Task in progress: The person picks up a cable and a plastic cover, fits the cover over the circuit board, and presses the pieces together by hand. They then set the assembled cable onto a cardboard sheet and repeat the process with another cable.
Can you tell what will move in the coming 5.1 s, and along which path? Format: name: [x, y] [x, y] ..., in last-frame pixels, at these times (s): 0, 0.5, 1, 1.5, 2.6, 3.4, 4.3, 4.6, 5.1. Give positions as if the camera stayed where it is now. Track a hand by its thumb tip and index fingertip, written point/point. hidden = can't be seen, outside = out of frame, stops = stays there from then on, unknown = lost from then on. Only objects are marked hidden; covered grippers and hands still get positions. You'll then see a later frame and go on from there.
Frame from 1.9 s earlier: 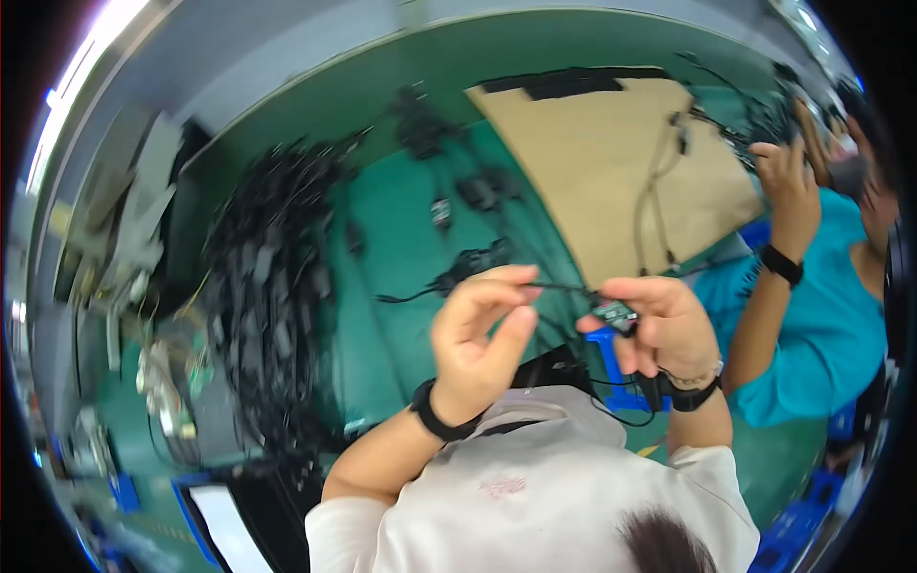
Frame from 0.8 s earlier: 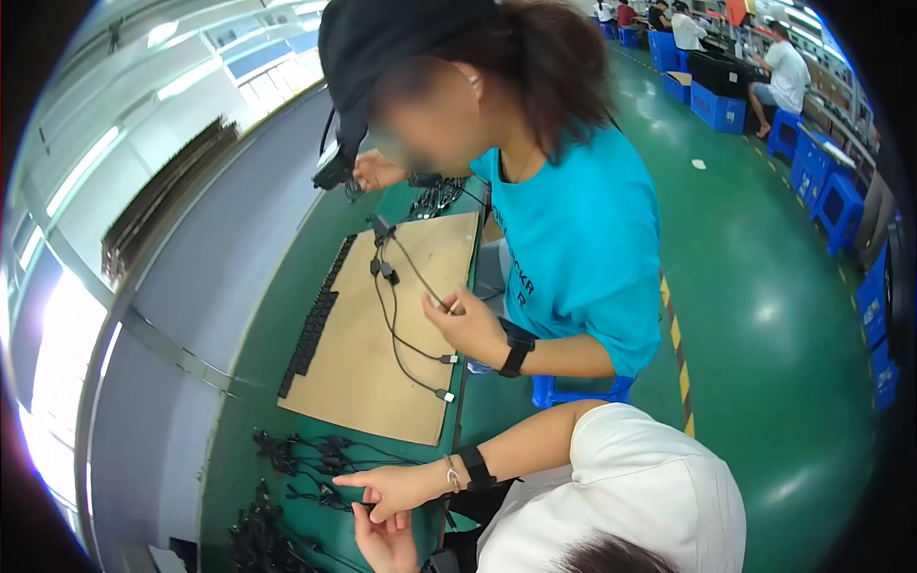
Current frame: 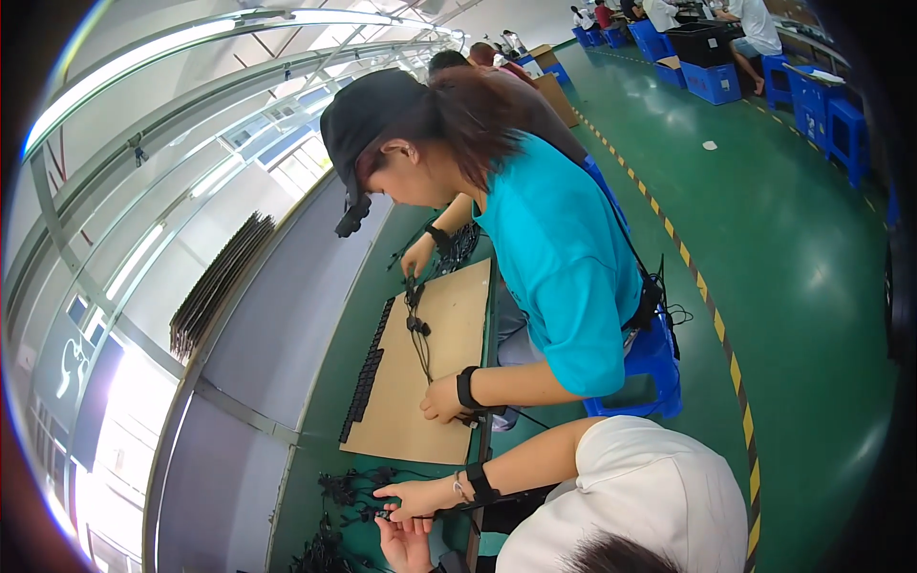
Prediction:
black plastic cover: hidden hidden hidden hidden [385, 470] [378, 504] [383, 512] stops
left hand: [378, 514]/[392, 508] [347, 523]/[359, 514] [365, 526]/[372, 514] [368, 533]/[372, 521] [373, 510]/[377, 505] [376, 520]/[373, 510] [384, 521]/[377, 510] stops
right hand: [394, 515]/[381, 496] [383, 501]/[405, 505] [346, 395]/[349, 390] [363, 408]/[363, 401] [379, 477]/[373, 469] [384, 511]/[370, 496] [393, 526]/[380, 507] stops

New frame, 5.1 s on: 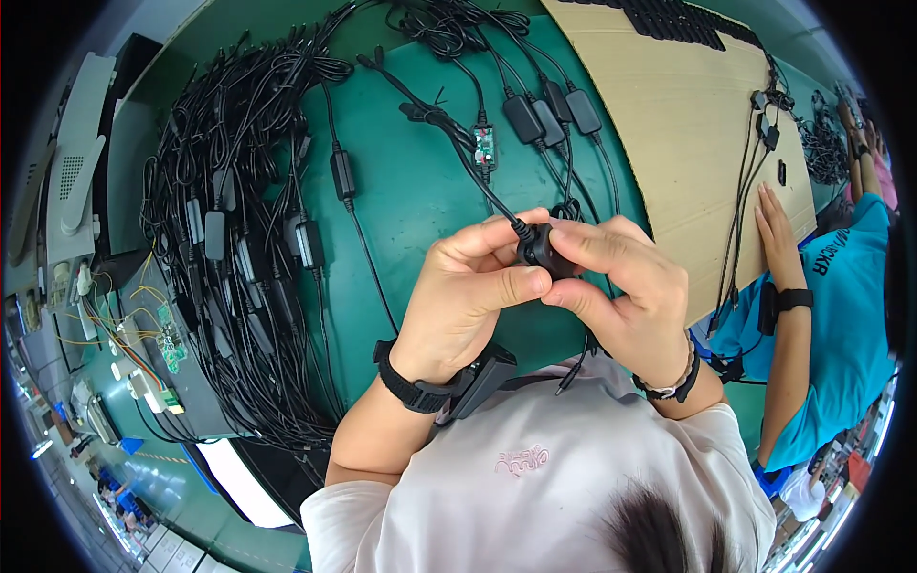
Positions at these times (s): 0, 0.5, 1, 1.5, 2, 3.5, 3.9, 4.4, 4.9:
black cable with inline circuit board: [540, 251] [537, 248] [492, 233] [502, 236] [486, 226] [505, 220] [504, 235] [492, 246] hidden
black plastic cover: [556, 252] [549, 249] [497, 232] [509, 232] [491, 223] [509, 221] [508, 236] [496, 247] hidden
left hand: [544, 279]/[540, 211] [542, 275]/[538, 220] [502, 250]/[504, 220] [488, 229]/[499, 204] [510, 243]/[504, 215] [529, 241]/[507, 253] [535, 256]/[500, 270] [512, 233]/[501, 238] [510, 231]/[528, 232]
right hand: [547, 298]/[559, 238] [542, 298]/[552, 238] [527, 290]/[525, 242] [528, 249]/[514, 224] [497, 231]/[496, 231] [482, 168]/[490, 200] [466, 188]/[497, 213] [468, 201]/[484, 227] [524, 216]/[500, 203]

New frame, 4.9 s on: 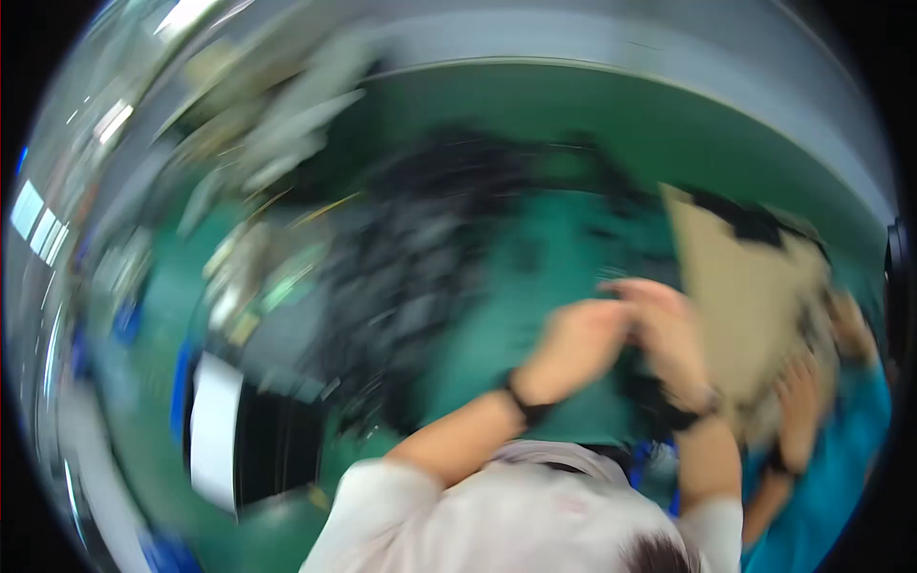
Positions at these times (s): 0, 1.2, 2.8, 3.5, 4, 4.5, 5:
black cable with inline circuit board: hidden [624, 291] [552, 90] hidden hidden hidden hidden
black plastic cover: hidden [624, 288] [583, 67] hidden hidden hidden hidden
left hand: [619, 315]/[625, 325] [612, 273]/[624, 299] [432, 442]/[445, 384] [337, 370]/[327, 349] [421, 381]/[417, 363] [621, 264]/[624, 245] [569, 242]/[570, 232]
right hand: [631, 306]/[619, 298] [639, 298]/[636, 317] [598, 8]/outside [401, 427]/[342, 395] [488, 554]/[438, 554] [781, 264]/[782, 265] [658, 256]/[670, 258]

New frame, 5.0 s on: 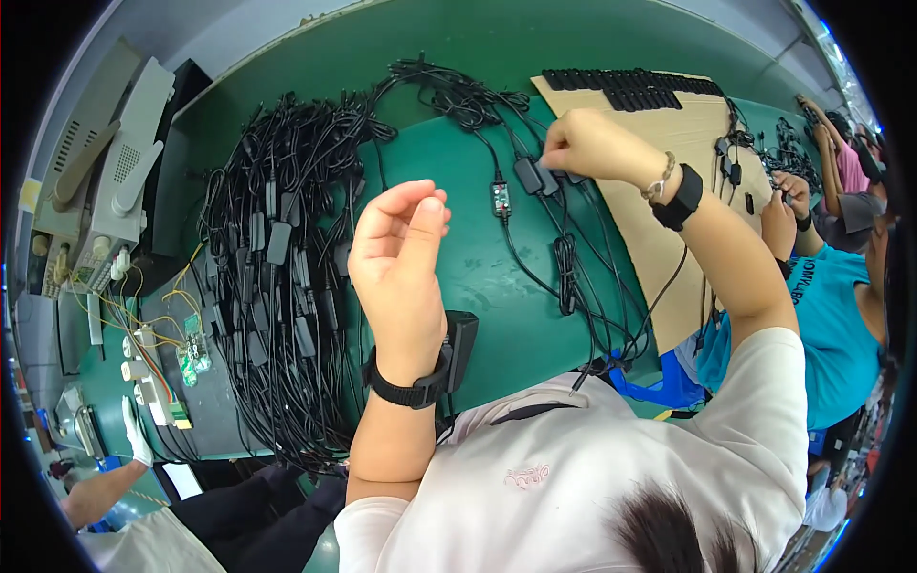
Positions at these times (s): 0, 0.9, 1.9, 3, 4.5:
black cable with inline circuit board: [500, 198] [500, 176] [449, 162] [530, 236] [543, 264]
black plastic cover: hidden hidden hidden [596, 189] [602, 226]
left hand: [428, 197]/[425, 183] [507, 196]/[530, 177] [444, 171]/[540, 141] [520, 238]/[532, 198] [546, 270]/[548, 220]
right hand: [546, 160]/[560, 157] [492, 99]/[494, 116] [675, 97]/[675, 95] [629, 192]/[601, 163] [628, 236]/[575, 210]

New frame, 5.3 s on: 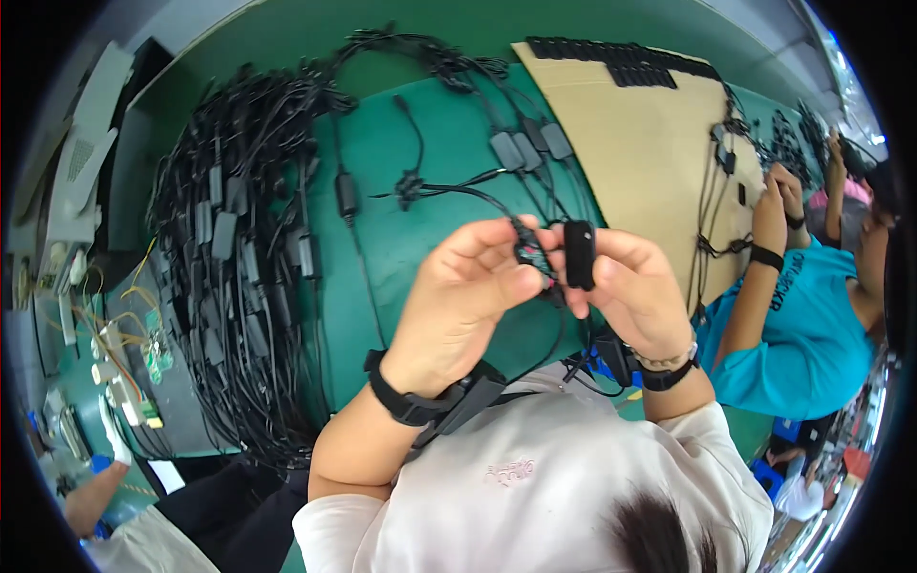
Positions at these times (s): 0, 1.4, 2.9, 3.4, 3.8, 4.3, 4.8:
black cable with inline circuit board: [533, 258] [545, 271] [557, 285] [554, 282] [547, 267] [517, 240] [531, 270]
black plastic cover: [579, 254] [557, 270] [569, 285] [567, 282] [556, 268] [521, 240] [536, 265]
left hand: [530, 275]/[530, 217] [542, 298]/[536, 245] [553, 318]/[543, 279] [556, 313]/[540, 277] [552, 302]/[541, 262] [508, 241]/[500, 207] [536, 280]/[520, 257]
right hand: [600, 260]/[560, 231] [561, 303]/[558, 239] [571, 312]/[572, 253] [567, 315]/[570, 252] [551, 305]/[559, 245] [528, 271]/[513, 239] [540, 294]/[540, 264]

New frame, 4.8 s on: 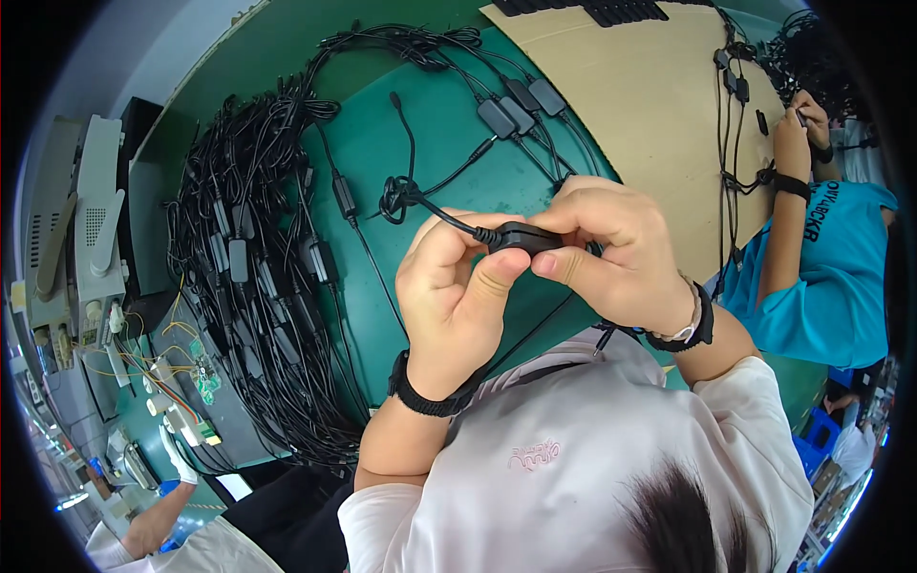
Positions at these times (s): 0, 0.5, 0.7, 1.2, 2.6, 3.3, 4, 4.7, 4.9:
black cable with inline circuit board: [523, 241] [512, 243] [488, 257] [524, 286] hidden hidden hidden hidden hidden
black plastic cover: [527, 235] [516, 241] [493, 255] [524, 286] hidden hidden hidden hidden hidden
left hand: [526, 252]/[511, 229] [518, 253]/[489, 227] [491, 263]/[473, 243] [493, 251]/[511, 226] [322, 437]/[302, 428] [329, 564]/[301, 513] [402, 250]/[422, 239] [411, 254]/[426, 254] [410, 253]/[428, 259]
right hand: [539, 264]/[534, 233] [526, 270]/[518, 223] [516, 287]/[501, 251] [525, 103]/[463, 93] [198, 146]/[198, 135] [100, 165]/[126, 149] unknown

